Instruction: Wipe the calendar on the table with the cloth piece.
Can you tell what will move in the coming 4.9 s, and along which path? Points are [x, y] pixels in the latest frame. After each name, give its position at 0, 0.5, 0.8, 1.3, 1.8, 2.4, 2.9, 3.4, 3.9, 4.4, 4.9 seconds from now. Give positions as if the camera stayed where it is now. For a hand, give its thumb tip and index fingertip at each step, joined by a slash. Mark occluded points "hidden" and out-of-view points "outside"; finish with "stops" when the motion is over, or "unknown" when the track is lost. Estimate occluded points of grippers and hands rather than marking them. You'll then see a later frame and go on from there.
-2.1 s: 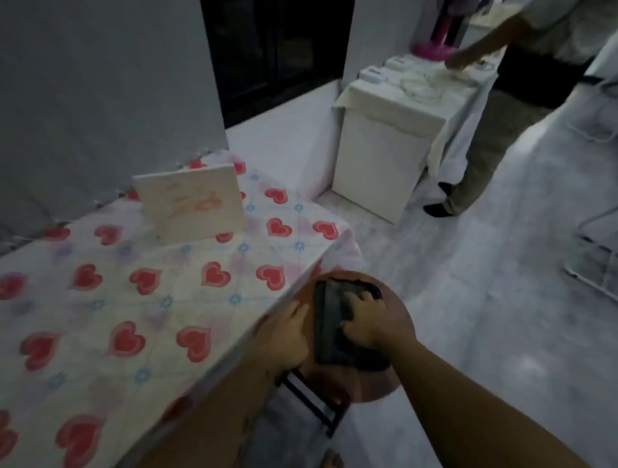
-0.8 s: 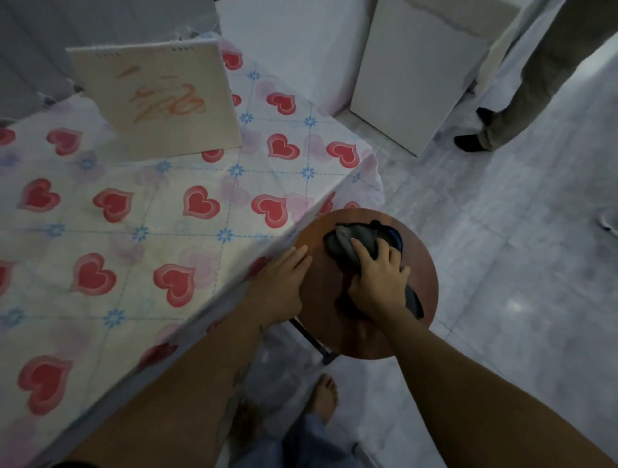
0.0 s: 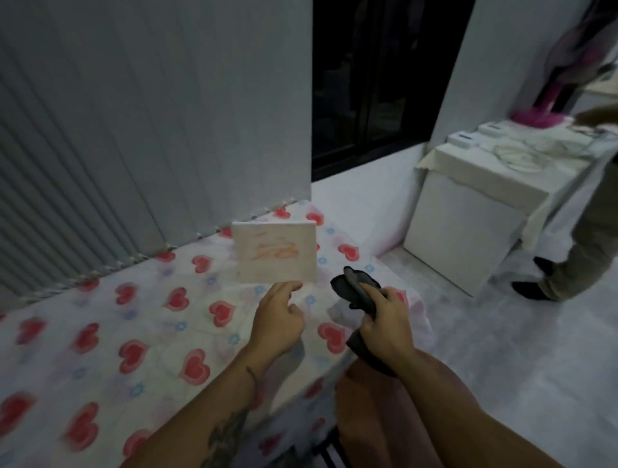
black cloth: [367, 317] [320, 261] [318, 258] [313, 251] [299, 259] [292, 246] [139, 247] [87, 256] [64, 264] [89, 241] [106, 250]
cream desk calendar: [275, 253] [275, 253] [272, 251] [264, 249] [273, 275] [260, 263] [142, 234] [117, 244] [128, 234] [121, 245] [125, 254]
left hand: [291, 304]/[302, 283] [239, 249]/[229, 226] [240, 239]/[237, 216] [238, 218]/[252, 209] [236, 243]/[236, 222] [209, 234]/[209, 200] [59, 197]/[59, 168] [33, 212]/[23, 181] [28, 205]/[35, 173] [33, 214]/[26, 180] [43, 223]/[36, 189]
right hand: [370, 317]/[359, 285] [326, 263]/[320, 234] [324, 256]/[322, 229] [320, 250]/[317, 222] [287, 257]/[288, 227] [273, 240]/[270, 199] [140, 245]/[120, 200] [90, 248]/[74, 206] [57, 254]/[46, 212] [89, 218]/[85, 181] [107, 231]/[102, 195]

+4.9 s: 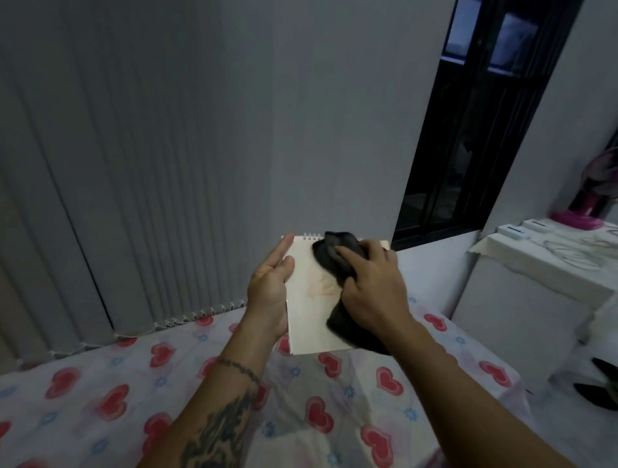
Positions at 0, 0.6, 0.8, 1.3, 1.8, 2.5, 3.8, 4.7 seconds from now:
black cloth: [352, 288] [343, 292] [365, 296] [335, 304] [339, 327] [354, 306] [360, 280] [382, 298]
cream desk calendar: [343, 293] [344, 295] [336, 296] [340, 288] [339, 292] [345, 300] [347, 291] [357, 305]
left hand: [293, 262]/[298, 238] [295, 261]/[301, 237] [288, 262]/[290, 238] [287, 264]/[289, 239] [287, 266]/[289, 241] [291, 273]/[297, 248] [295, 263]/[301, 240] [303, 274]/[308, 251]
right hand: [348, 274]/[340, 247] [336, 284]/[324, 255] [365, 282]/[365, 253] [326, 293]/[317, 264] [325, 321]/[314, 293] [345, 301]/[337, 270] [346, 271]/[346, 238] [373, 280]/[379, 247]

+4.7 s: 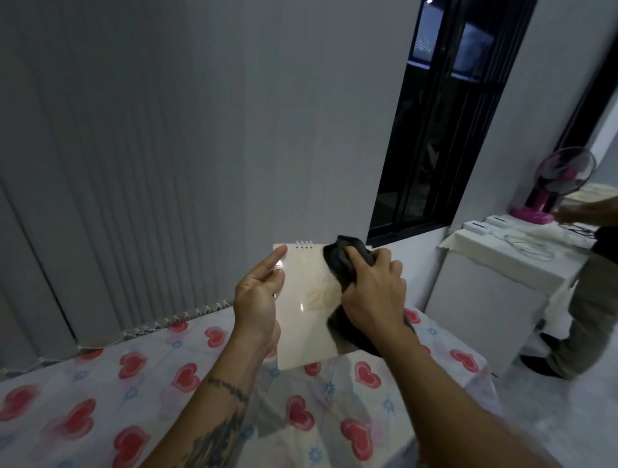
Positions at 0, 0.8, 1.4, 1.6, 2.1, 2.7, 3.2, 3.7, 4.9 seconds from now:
black cloth: [357, 293] [343, 305] [336, 309] [344, 338] [367, 309] [344, 296] [352, 301] [368, 318] [363, 311]
cream desk calendar: [333, 301] [339, 292] [338, 284] [315, 276] [319, 283] [333, 291] [333, 293] [338, 304] [327, 304]
left hand: [279, 273]/[283, 249] [288, 265]/[295, 241] [287, 259]/[292, 236] [264, 257]/[265, 234] [264, 259]/[266, 237] [284, 266]/[290, 245] [282, 269]/[288, 248] [289, 280]/[293, 259] [276, 277]/[284, 257]
right hand: [349, 276]/[353, 243] [328, 304]/[325, 266] [323, 306]/[314, 270] [332, 342]/[314, 311] [365, 303]/[357, 270] [328, 288]/[325, 256] [346, 297]/[341, 263] [364, 305]/[368, 275] [342, 305]/[344, 276]

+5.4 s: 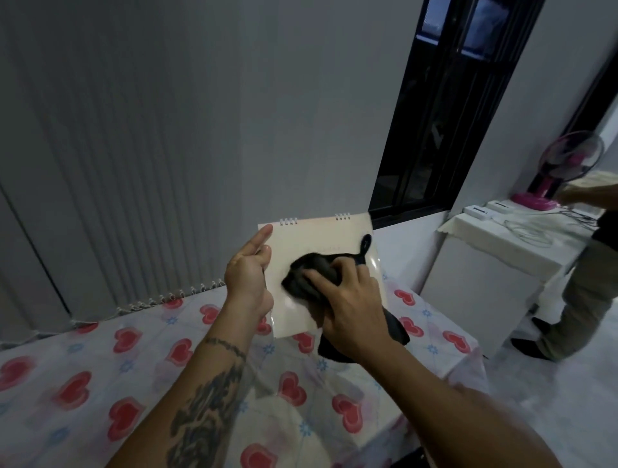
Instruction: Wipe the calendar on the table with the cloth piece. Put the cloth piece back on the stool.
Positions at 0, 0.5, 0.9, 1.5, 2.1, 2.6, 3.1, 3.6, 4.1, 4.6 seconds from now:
black cloth: [338, 301] [335, 314] [355, 336] [355, 357] [327, 390] [338, 401] [363, 396] [511, 442] [513, 455] [536, 462]
cream desk calendar: [323, 274] [331, 289] [329, 310] [321, 343] [297, 382] stops
left hand: [270, 251]/[275, 230] [281, 261]/[288, 240] [286, 285]/[293, 266] [277, 323]/[284, 304] [258, 369]/[263, 349] [305, 381]/[309, 364] [344, 387]/[351, 359] [476, 421]/[478, 396] outside/[480, 444] [468, 438]/[469, 427]
right hand: [317, 303]/[311, 270] [317, 321]/[310, 285] [342, 337]/[337, 299] [339, 357]/[332, 327] [325, 390]/[321, 360] [350, 401]/[356, 377] [369, 402]/[368, 365] [522, 437]/[505, 397] outside/[519, 441] [514, 439]/[499, 413]

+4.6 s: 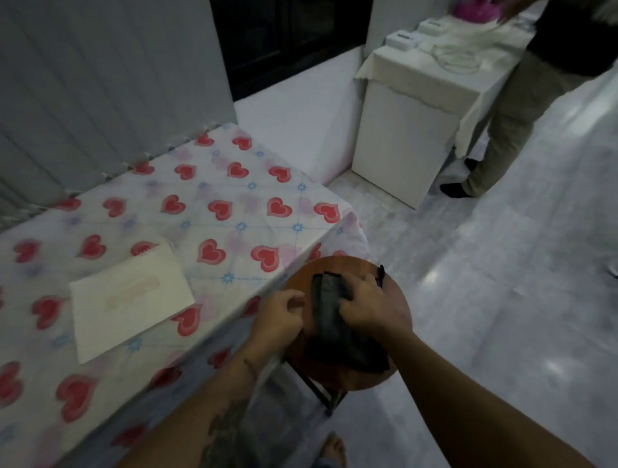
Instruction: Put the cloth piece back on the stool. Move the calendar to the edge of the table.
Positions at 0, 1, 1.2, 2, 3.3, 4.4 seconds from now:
black cloth: [346, 322] [278, 291] [278, 291] [278, 291] hidden hidden
cream desk calendar: [131, 297] [136, 296] [134, 295] [103, 263] [80, 268] [52, 178]
left hand: [299, 312]/[307, 299] [76, 301]/[82, 282] [67, 296]/[73, 275] [34, 266]/[16, 245] outside outside
right hand: [339, 303]/[338, 279] [143, 271]/[158, 251] [146, 271]/[161, 249] [120, 238]/[138, 207] [99, 210]/[88, 201] [77, 146]/[65, 129]

